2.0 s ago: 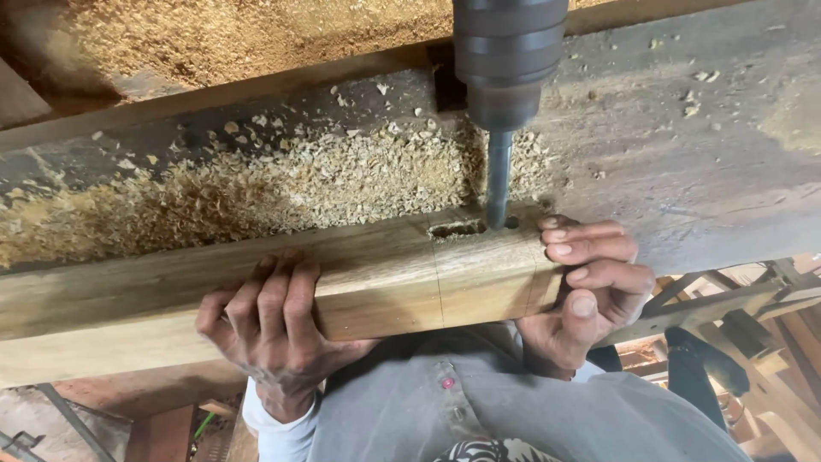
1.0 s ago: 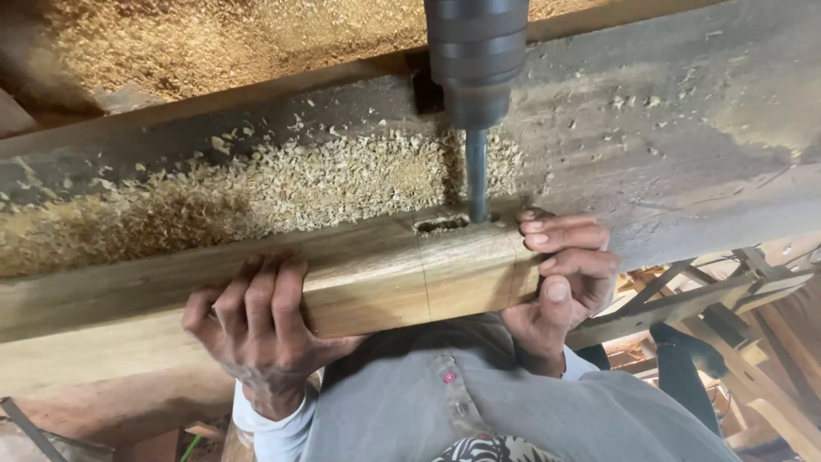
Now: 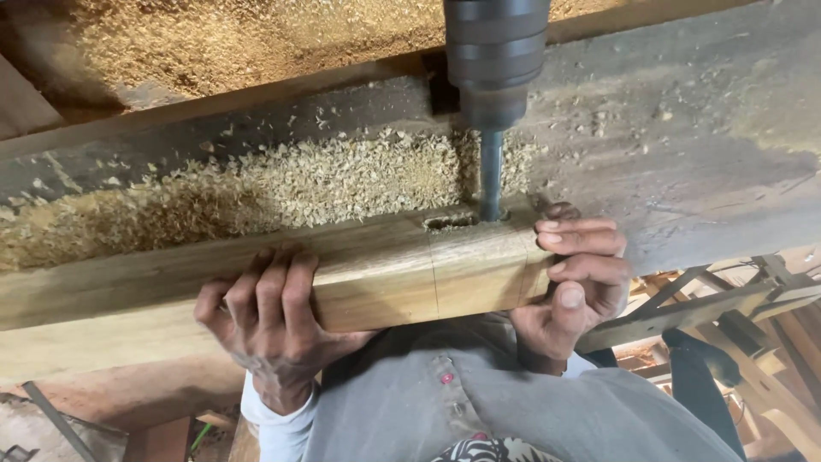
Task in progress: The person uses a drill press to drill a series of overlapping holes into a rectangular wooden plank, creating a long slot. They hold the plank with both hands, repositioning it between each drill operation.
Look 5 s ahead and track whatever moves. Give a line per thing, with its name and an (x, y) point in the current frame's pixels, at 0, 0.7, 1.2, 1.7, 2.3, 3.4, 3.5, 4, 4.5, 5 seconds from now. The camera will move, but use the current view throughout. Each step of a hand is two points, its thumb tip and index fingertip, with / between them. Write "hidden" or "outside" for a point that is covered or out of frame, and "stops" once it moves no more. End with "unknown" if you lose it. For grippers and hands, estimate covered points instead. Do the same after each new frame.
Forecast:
left hand: (376, 330)/(307, 259) (375, 332)/(306, 261) (376, 328)/(305, 257) (378, 322)/(303, 256) (378, 327)/(304, 256) (380, 316)/(303, 253) (380, 317)/(302, 255) (377, 320)/(300, 255) (372, 319)/(299, 247) (372, 320)/(298, 246)
right hand: (570, 289)/(558, 273) (572, 285)/(556, 272) (573, 281)/(554, 268) (573, 283)/(555, 268) (575, 279)/(555, 265) (577, 277)/(556, 263) stops

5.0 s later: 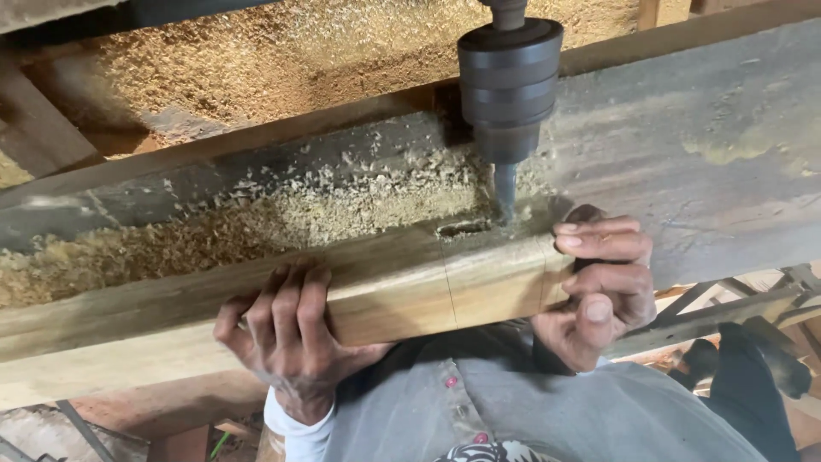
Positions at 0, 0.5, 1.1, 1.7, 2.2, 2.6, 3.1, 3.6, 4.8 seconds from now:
long pale wooden plank: (285, 311) (282, 306) (281, 309) (283, 316) (310, 324) (311, 321) (308, 311) (304, 306) (302, 324)
left hand: (392, 345)/(320, 273) (392, 342)/(319, 271) (393, 341)/(317, 269) (402, 342)/(317, 279) (413, 349)/(339, 298) (414, 343)/(339, 291) (407, 350)/(337, 285) (404, 345)/(333, 283) (411, 355)/(333, 286)
right hand: (598, 303)/(572, 284) (599, 302)/(571, 281) (597, 299)/(570, 281) (579, 296)/(571, 287) (572, 332)/(564, 318) (584, 323)/(573, 308) (590, 313)/(574, 300) (594, 301)/(577, 291) (582, 316)/(571, 306)

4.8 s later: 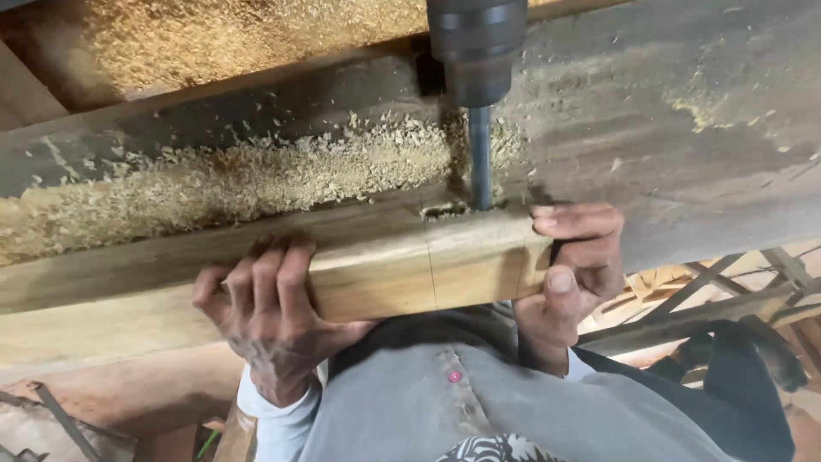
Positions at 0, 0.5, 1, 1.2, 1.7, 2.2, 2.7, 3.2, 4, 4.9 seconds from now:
long pale wooden plank: (266, 282) (274, 279) (266, 270) (267, 274) (271, 285) (267, 270) (266, 270) (263, 263) (257, 256) (257, 264)
left hand: (382, 322)/(304, 252) (382, 318)/(311, 250) (383, 303)/(302, 242) (381, 305)/(302, 240) (370, 330)/(307, 263) (364, 321)/(298, 252) (365, 316)/(296, 248) (365, 309)/(295, 244) (357, 306)/(284, 245) (356, 310)/(285, 249)
right hand: (554, 276)/(546, 271) (566, 271)/(556, 267) (575, 246)/(561, 244) (571, 250)/(554, 239) (551, 299)/(536, 293) (562, 283)/(540, 275) (561, 279)/(540, 273) (565, 267)/(543, 263) (578, 251)/(548, 249) (561, 271)/(537, 261)

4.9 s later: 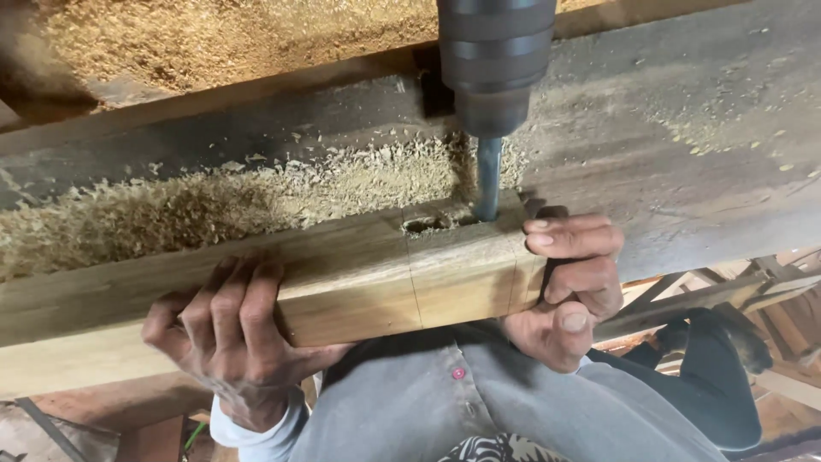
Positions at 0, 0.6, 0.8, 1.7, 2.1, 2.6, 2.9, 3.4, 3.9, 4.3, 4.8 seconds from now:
long pale wooden plank: (241, 305) (251, 327) (252, 325) (243, 321) (239, 323) (272, 313) (296, 312) (302, 310) (256, 307) (259, 292) (322, 294)
left hand: (352, 346)/(272, 277) (361, 359)/(283, 282) (363, 358)/(286, 283) (364, 348)/(280, 275) (378, 340)/(280, 269) (401, 332)/(307, 266) (425, 350)/(333, 264) (431, 339)/(350, 254) (367, 342)/(306, 262) (381, 336)/(302, 266) (446, 332)/(365, 253)
right hand: (573, 312)/(544, 292) (555, 325)/(536, 306) (564, 320)/(542, 307) (567, 309)/(547, 297) (578, 297)/(560, 283) (602, 297)/(581, 287) (639, 286)/(613, 278) (612, 247)/(636, 253) (553, 249)/(581, 258) (554, 243)/(584, 255) (628, 228)/(661, 238)

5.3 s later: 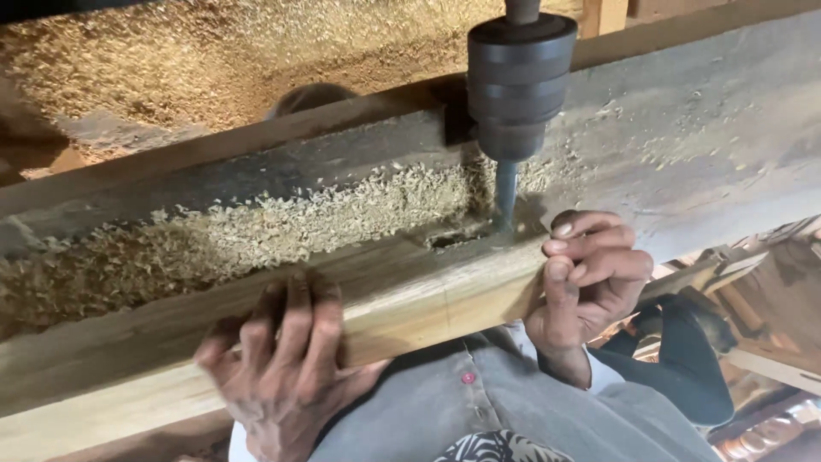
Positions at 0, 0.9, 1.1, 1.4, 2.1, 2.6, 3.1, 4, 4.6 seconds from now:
long pale wooden plank: (293, 339) (374, 307) (369, 311) (358, 311) (324, 313) (307, 315) (353, 304) (349, 304) (319, 305)
left hand: (405, 354)/(331, 295) (493, 336)/(399, 272) (491, 341)/(401, 263) (429, 306)/(398, 265) (426, 333)/(355, 266) (415, 341)/(337, 267) (457, 333)/(379, 277) (438, 331)/(384, 263) (423, 333)/(355, 258)
right hand: (561, 259)/(584, 275) (649, 225)/(680, 236) (642, 232)/(678, 240) (629, 230)/(683, 243) (599, 253)/(647, 253) (592, 272)/(634, 259) (606, 230)/(651, 237) (613, 231)/(648, 240) (588, 240)/(618, 248)

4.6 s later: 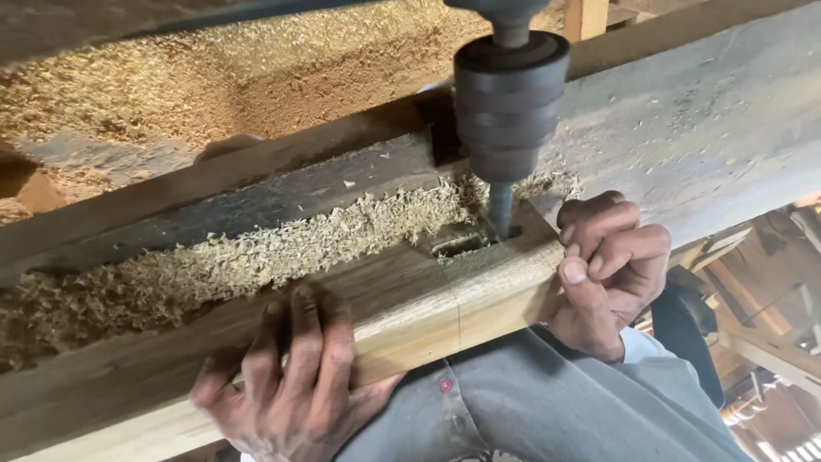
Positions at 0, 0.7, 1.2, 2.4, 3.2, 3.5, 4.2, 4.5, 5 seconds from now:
long pale wooden plank: (301, 350) (321, 357) (362, 345) outside outside (416, 405) (461, 434) (452, 419) outside
left hand: (411, 369)/(337, 295) (434, 375)/(343, 316) (487, 358)/(398, 289) (396, 404)/(358, 379) (474, 429)/(439, 409) outside/(541, 447) (499, 393)/(502, 372) (486, 373)/(499, 357) (477, 392)/(483, 390)
right hand: (572, 265)/(602, 271) (573, 258)/(595, 275) (624, 243)/(654, 257) (550, 352)/(563, 353) (473, 418)/(509, 357) (555, 420)/(620, 372) (504, 421)/(516, 371) (494, 401)/(519, 368) (499, 429)/(512, 379)

